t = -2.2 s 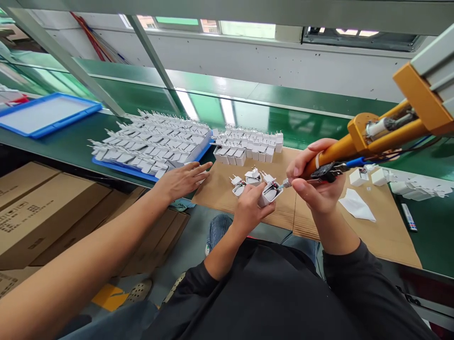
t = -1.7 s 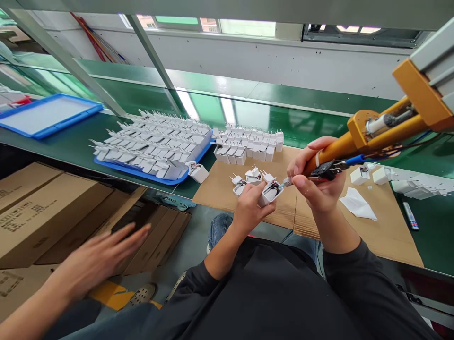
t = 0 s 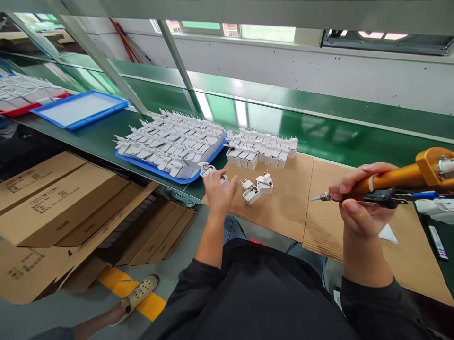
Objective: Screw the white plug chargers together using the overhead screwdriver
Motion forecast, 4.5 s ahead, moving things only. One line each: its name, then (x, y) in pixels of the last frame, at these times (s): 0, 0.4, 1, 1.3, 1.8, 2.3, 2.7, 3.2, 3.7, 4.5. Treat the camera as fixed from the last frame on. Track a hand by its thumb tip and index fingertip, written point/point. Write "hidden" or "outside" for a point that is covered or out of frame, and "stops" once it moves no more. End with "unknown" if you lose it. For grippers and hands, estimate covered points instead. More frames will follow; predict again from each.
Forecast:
orange and silver overhead screwdriver: (429, 170) (432, 174) (428, 173) (432, 170) (440, 186) (434, 183) (434, 182) (429, 177) (424, 176) (424, 177)
white plug charger: (252, 160) (252, 160) (258, 161) (264, 149) (307, 205) (311, 207) (308, 207) (314, 207) (308, 207) (310, 207)
left hand: (235, 174)/(228, 169) (257, 164)/(253, 156) (255, 165)/(255, 157) (266, 158)/(260, 152) (308, 212)/(304, 201) (303, 203)/(304, 201) (305, 213)/(307, 200) (247, 225)/(257, 218) (238, 221)/(250, 217) (235, 225)/(248, 218)
right hand: (340, 200)/(364, 172) (348, 204)/(374, 173) (346, 205)/(373, 173) (352, 207)/(378, 175) (365, 210)/(387, 185) (369, 211)/(384, 182) (363, 210)/(377, 178) (351, 209)/(360, 171) (347, 209)/(366, 176) (350, 202)/(368, 177)

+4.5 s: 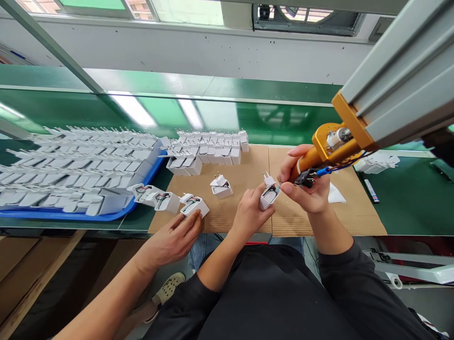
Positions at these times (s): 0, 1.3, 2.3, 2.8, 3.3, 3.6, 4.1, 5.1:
orange and silver overhead screwdriver: (330, 144) (329, 154) hidden (238, 176) (268, 159) (308, 135) (320, 142) (318, 140)
white plug charger: (270, 195) (247, 201) (242, 197) (238, 200) stops
white plug charger: (194, 207) (194, 207) (194, 207) (194, 207) (202, 202) (245, 194) (254, 195) (248, 195)
left hand: (197, 240)/(210, 228) (204, 219)/(206, 210) (234, 210)/(231, 196) (210, 209)/(197, 195) (207, 206)/(185, 192) (244, 203)/(237, 188) (255, 202)/(252, 188) (248, 204)/(243, 190)
right hand: (280, 186)/(292, 156) (291, 185)/(306, 151) unknown

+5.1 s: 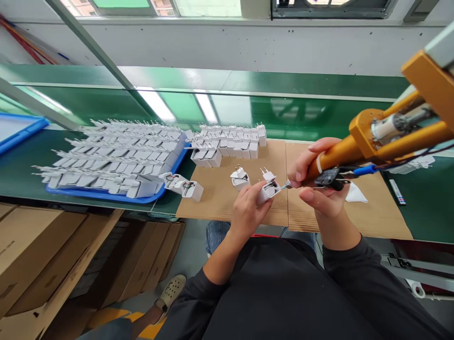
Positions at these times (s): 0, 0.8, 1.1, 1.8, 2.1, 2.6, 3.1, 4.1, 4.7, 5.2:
orange and silver overhead screwdriver: (369, 135) (385, 140) (390, 145) (350, 154) (346, 152) (341, 154) (358, 152) (392, 118) (402, 116) (392, 114)
white plug charger: (257, 193) (257, 193) (257, 193) (252, 190) (243, 195) (234, 199) (229, 196) (220, 198) stops
white plug charger: (270, 189) (211, 189) stops
white plug charger: (240, 178) (240, 178) (244, 182) (248, 181) (236, 186) (225, 192) (220, 192) (210, 193) stops
left hand: (268, 198)/(265, 184) (241, 190)/(232, 174) (248, 188)/(241, 174) (259, 198)/(240, 174) (251, 201)/(227, 180) (244, 205)/(214, 192) (238, 200)/(204, 186) (218, 160)/(203, 151) (315, 180)/(316, 173) (311, 174)/(315, 171)
right hand: (297, 198)/(312, 157) (321, 186)/(337, 150) (327, 187)/(342, 152) (323, 177)/(338, 140) (326, 173)/(338, 139) (327, 177)/(344, 138) (331, 179)/(345, 141) (353, 154)/(362, 136) (374, 145)/(378, 130) (364, 141)/(372, 128)

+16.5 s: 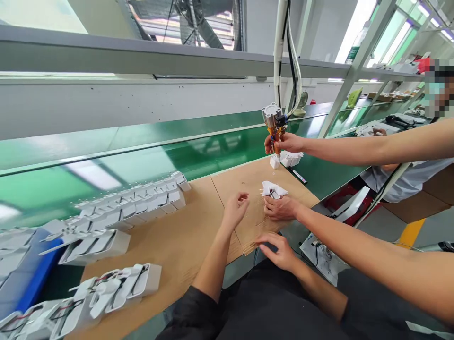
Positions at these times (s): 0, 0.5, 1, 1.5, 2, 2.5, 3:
orange and silver overhead screwdriver: (274, 127) (274, 127) (250, 117) (259, 119) (260, 122) (268, 129) (278, 136)
white plug charger: (272, 194) (272, 194) (272, 194) (272, 194) (269, 195) (268, 192) (250, 194)
right hand: (260, 248)/(252, 242) (276, 204)/(287, 180) (240, 131)/(260, 115) (260, 126)/(257, 131) (255, 139)/(254, 129) unknown

